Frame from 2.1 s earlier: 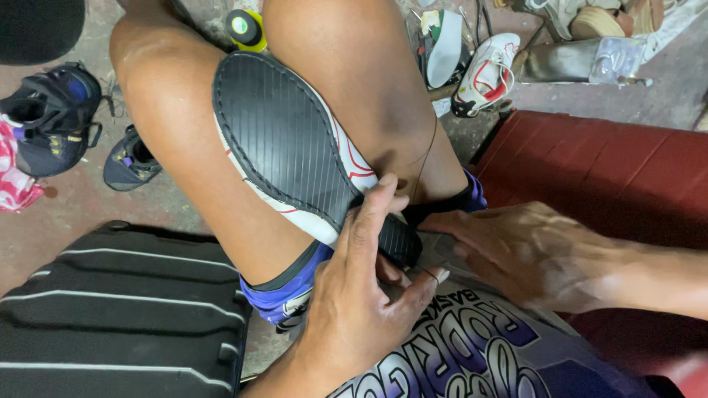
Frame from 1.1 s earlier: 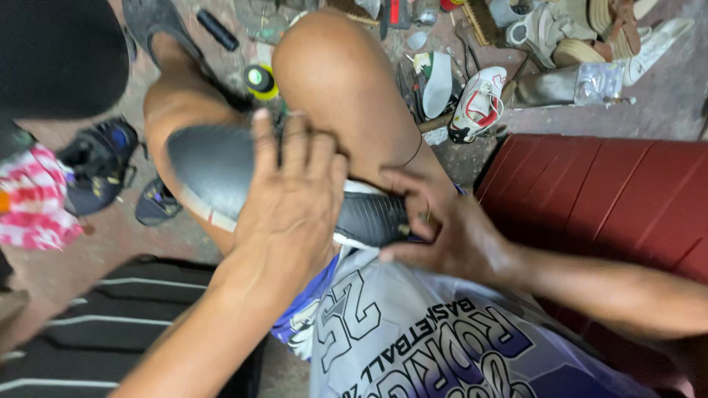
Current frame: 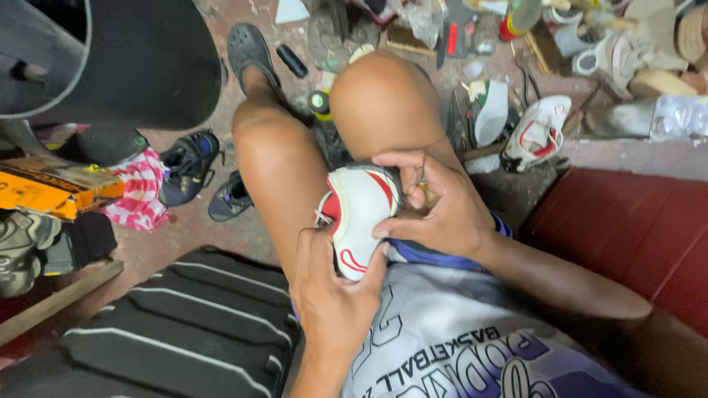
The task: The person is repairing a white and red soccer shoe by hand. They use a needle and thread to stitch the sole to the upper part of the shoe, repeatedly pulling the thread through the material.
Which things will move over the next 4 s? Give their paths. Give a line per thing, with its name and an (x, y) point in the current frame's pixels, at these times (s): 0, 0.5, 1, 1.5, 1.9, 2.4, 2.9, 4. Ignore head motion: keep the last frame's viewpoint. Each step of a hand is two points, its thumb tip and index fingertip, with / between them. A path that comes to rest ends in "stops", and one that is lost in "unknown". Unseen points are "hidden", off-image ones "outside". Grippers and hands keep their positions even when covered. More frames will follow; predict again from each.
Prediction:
white and red soccer shoe with black sole: (358, 227) (343, 233) (338, 220) (337, 219) (337, 214) (348, 216) (352, 222) (351, 210)
stitching awl with wooden handle: (420, 186) (407, 172) (408, 175) (410, 176) (412, 164) (412, 165) (447, 181) (480, 128)
black thread: (414, 162) (414, 162) (414, 162) (278, 184) (278, 168) (283, 139) (416, 163) (435, 134)
left hand: (381, 250)/(341, 226) (333, 215)/(339, 203) (245, 201)/(237, 237) (175, 222)/(185, 254) (248, 184)/(249, 186) (348, 201)/(352, 180) (339, 194)/(345, 188) (343, 194)/(346, 178)
right hand: (375, 235)/(379, 159) (368, 232)/(364, 162) (361, 217)/(362, 150) (365, 215)/(366, 146) (368, 209)/(368, 142) (371, 213)/(364, 148) (413, 223)/(412, 119) (463, 131)/(461, 158)

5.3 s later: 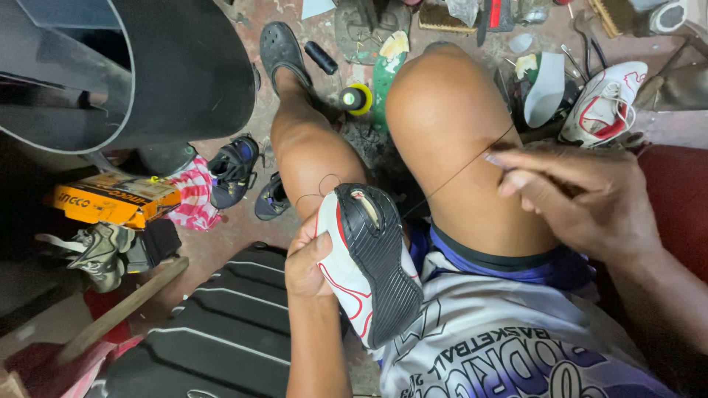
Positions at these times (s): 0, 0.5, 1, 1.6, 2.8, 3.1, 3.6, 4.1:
white and red soccer shoe with black sole: (371, 263) (367, 263) (366, 258) (369, 250) (396, 251) (396, 252) (404, 243) (411, 247)
stitching awl with wooden handle: (503, 161) (389, 236) (385, 209) (418, 195) (496, 185) (490, 180) (507, 174) (512, 175)
black thread: (454, 177) (460, 155) (460, 155) (460, 155) (460, 155) (296, 193) (320, 224) hidden
left hand: (322, 240)/(350, 200) (322, 236)/(351, 197) (324, 219)/(349, 188) (376, 223)/(381, 198) (223, 246)/(221, 241) (378, 230)/(381, 212) (309, 218)/(304, 212) (375, 224)/(375, 222)
right hand: (518, 178)/(503, 157) (415, 245)/(393, 228) (419, 231)/(392, 203) (430, 199)/(411, 189) (464, 199)/(459, 191) (459, 194)/(453, 184) (473, 191)/(465, 181) (477, 193)/(475, 186)

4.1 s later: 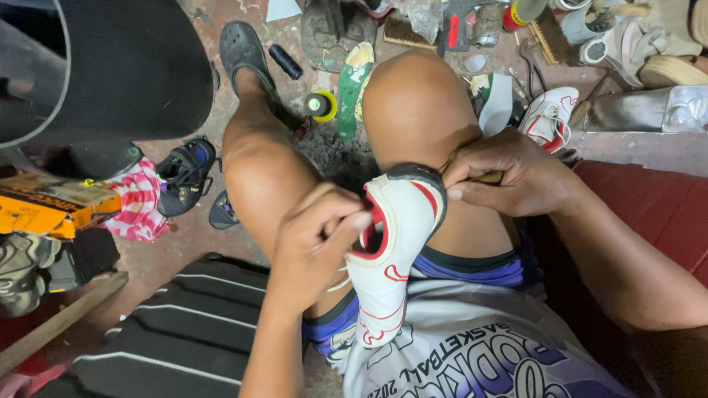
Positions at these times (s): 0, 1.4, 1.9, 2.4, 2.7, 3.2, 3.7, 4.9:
white and red soccer shoe with black sole: (392, 245) (377, 241) (376, 242) (371, 236) (368, 241) (367, 248) stops
stitching awl with wooden handle: (485, 177) (461, 191) (424, 195) (422, 188) (437, 182) (461, 195) (444, 188) hidden
black thread: hidden (451, 147) (434, 154) (437, 149) (425, 172) (426, 183) (405, 187) (457, 202)
left hand: (356, 222)/(357, 221) (375, 212)/(388, 200) (388, 218)/(391, 208) (370, 212)/(379, 203) (359, 210)/(371, 206) (409, 220)/(388, 194) (372, 193)/(359, 160) (352, 209)/(336, 155)
right hand: (453, 194)/(451, 187) (443, 198)/(435, 189) (434, 201)/(424, 191) (421, 207)/(445, 183) (434, 190)/(482, 173) (452, 205)/(499, 190) (417, 242)/(414, 162) (547, 202)/(528, 205)

